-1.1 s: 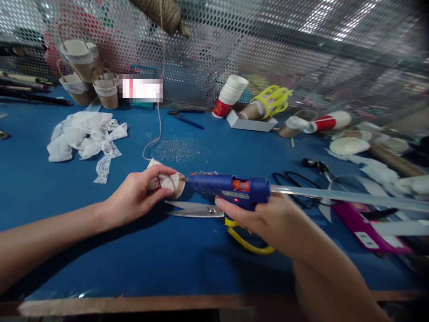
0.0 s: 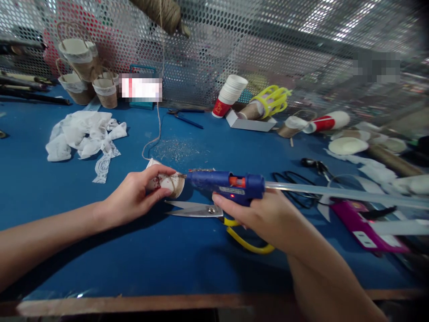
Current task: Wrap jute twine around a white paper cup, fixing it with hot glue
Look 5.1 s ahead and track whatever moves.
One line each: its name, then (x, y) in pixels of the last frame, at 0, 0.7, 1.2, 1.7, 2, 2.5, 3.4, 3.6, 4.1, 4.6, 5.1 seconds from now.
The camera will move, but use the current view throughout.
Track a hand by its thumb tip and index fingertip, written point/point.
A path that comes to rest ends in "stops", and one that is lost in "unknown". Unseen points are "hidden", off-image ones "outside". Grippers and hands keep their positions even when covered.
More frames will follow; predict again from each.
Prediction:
blue hot glue gun: (228, 185) (229, 190) (228, 194) (229, 193) (229, 192) (230, 188) (227, 187) (226, 194) (228, 185) (229, 181) (228, 186)
right hand: (234, 199)/(211, 197) (235, 203)/(212, 201) (220, 205)/(220, 215) (222, 204)/(224, 218) (222, 201)/(222, 216) (239, 201)/(214, 201) (232, 201)/(211, 201) (232, 206)/(213, 208) (228, 199)/(216, 203) (214, 195)/(225, 207) (222, 203)/(216, 209)

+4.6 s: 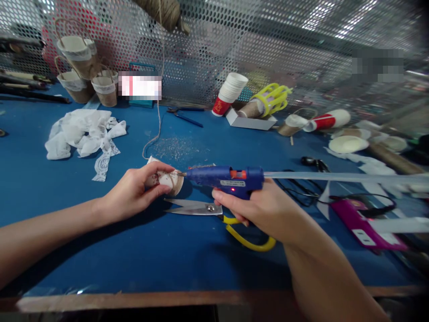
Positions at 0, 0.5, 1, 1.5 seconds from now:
blue hot glue gun: (228, 179) (228, 184) (224, 175) (224, 188)
right hand: (213, 192)/(224, 204) (221, 201)/(215, 207) (211, 189)/(222, 200) (219, 205)/(212, 209)

